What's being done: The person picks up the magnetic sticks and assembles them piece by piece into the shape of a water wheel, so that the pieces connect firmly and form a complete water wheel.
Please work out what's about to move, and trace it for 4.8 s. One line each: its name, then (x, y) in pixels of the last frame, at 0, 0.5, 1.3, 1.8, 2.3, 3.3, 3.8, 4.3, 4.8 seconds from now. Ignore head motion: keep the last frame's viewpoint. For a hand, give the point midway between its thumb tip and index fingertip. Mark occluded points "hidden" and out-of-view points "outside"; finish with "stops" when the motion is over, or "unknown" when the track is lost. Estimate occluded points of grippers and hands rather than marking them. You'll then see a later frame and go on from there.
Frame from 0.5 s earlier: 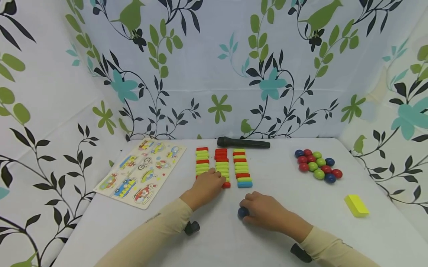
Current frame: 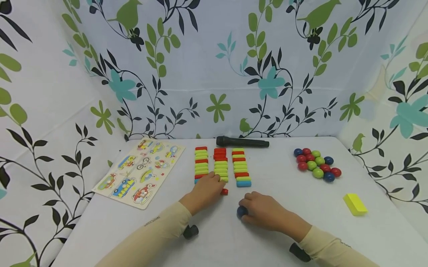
red magnetic stick: (224, 192) (228, 216) (230, 216) (229, 217) (229, 216) (229, 218) (230, 219) (230, 218) (229, 222)
light blue magnetic stick: (243, 183) (243, 183) (243, 183) (241, 184) (242, 201) (233, 206) (233, 206) (233, 206) (230, 208)
lime green magnetic stick: (243, 179) (243, 179) (243, 179) (243, 179) (243, 179) (240, 179) (249, 200) (246, 207) (245, 203)
left hand: (219, 192) (223, 216) (224, 216) (223, 217) (223, 216) (223, 219) (223, 222) (224, 221) (226, 225)
right hand: (237, 214) (235, 219) (240, 198) (240, 186) (240, 201) (240, 182) (247, 199) (244, 206) (240, 178)

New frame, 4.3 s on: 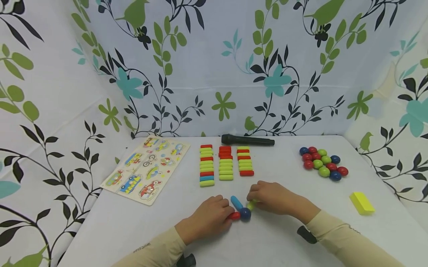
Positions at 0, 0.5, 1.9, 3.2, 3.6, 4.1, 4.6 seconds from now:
red magnetic stick: (235, 216) (234, 219) (242, 221) stops
lime green magnetic stick: (251, 205) (250, 201) (240, 196) stops
red magnetic stick: (247, 173) (245, 173) (253, 197) (254, 193) (254, 193) (256, 190) (255, 197)
left hand: (229, 219) (231, 223) (228, 209) stops
right hand: (249, 204) (245, 176) (249, 200) (250, 197) (248, 194) (250, 195) (251, 198)

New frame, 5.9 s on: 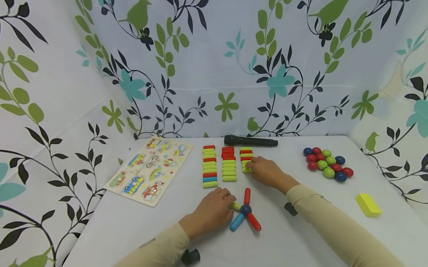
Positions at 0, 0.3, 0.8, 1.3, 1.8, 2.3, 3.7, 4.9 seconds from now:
red magnetic stick: (247, 197) (245, 196) (243, 194) (243, 194) (240, 194) (237, 197) stops
lime green magnetic stick: (247, 170) (249, 171) (257, 188) (254, 199) (254, 197) (248, 195) stops
lime green magnetic stick: (245, 166) (245, 166) (245, 166) (245, 166) (245, 166) (246, 166) (253, 203) (258, 204)
right hand: (245, 173) (248, 173) (253, 189) (248, 201) (247, 197) (245, 169) (249, 203) (261, 187)

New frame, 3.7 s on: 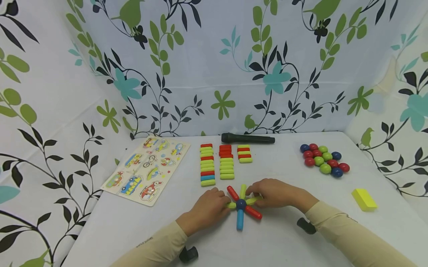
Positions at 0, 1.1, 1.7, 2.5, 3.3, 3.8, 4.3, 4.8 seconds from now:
red magnetic ball: (310, 162) (310, 162) (308, 162) (252, 178) (246, 181) (245, 184) stops
lime green magnetic ball: (326, 168) (326, 168) (326, 168) (326, 168) (326, 168) (326, 168) (304, 178) (282, 188)
right hand: (247, 201) (258, 185) (302, 162) (247, 175) (242, 180) (284, 162) (316, 166) (277, 186)

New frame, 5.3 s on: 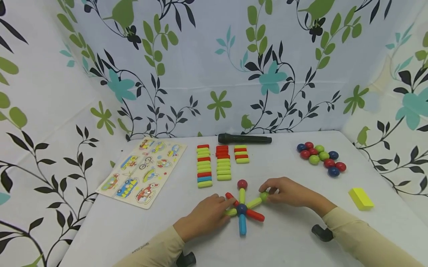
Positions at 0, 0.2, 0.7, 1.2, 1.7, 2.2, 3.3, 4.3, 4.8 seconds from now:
light blue magnetic stick: (243, 225) (243, 225) (243, 225) (243, 225) (243, 225) (243, 225) (243, 225) (247, 228) (255, 227)
lime green magnetic stick: (231, 212) (231, 212) (231, 213) (230, 215) (230, 215) (230, 215) (232, 216) (231, 219) (237, 227)
red magnetic stick: (231, 199) (231, 199) (231, 199) (231, 199) (231, 199) (231, 199) (231, 199) (236, 205) (235, 212)
red magnetic ball: (242, 185) (242, 185) (242, 185) (242, 185) (242, 185) (242, 185) (242, 185) (241, 187) (229, 192)
lime green magnetic ball: (264, 197) (263, 195) (262, 197) (262, 197) (262, 197) (262, 197) (262, 197) (266, 200) (255, 192)
lime green magnetic stick: (242, 160) (242, 160) (242, 160) (241, 161) (246, 169) (252, 181) (251, 192) (253, 193) (242, 192)
right hand: (259, 195) (257, 194) (252, 174) (241, 162) (245, 169) (249, 184) (248, 193) (280, 181) (326, 170)

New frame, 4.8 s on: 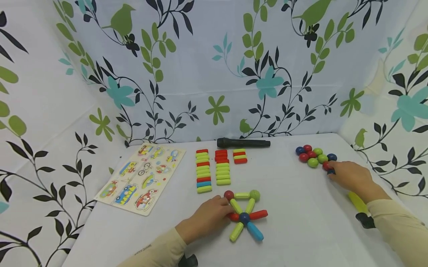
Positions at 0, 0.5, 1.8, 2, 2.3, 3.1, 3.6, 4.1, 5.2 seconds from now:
dark blue magnetic ball: (331, 172) (320, 175) (271, 212) stops
red magnetic stick: (241, 161) (241, 161) (241, 161) (241, 161) (238, 162) (241, 168) (260, 194) (259, 201) (260, 202)
right hand: (325, 173) (311, 177) (258, 180) (243, 166) (236, 163) (242, 171) (254, 193) (255, 202) (256, 204)

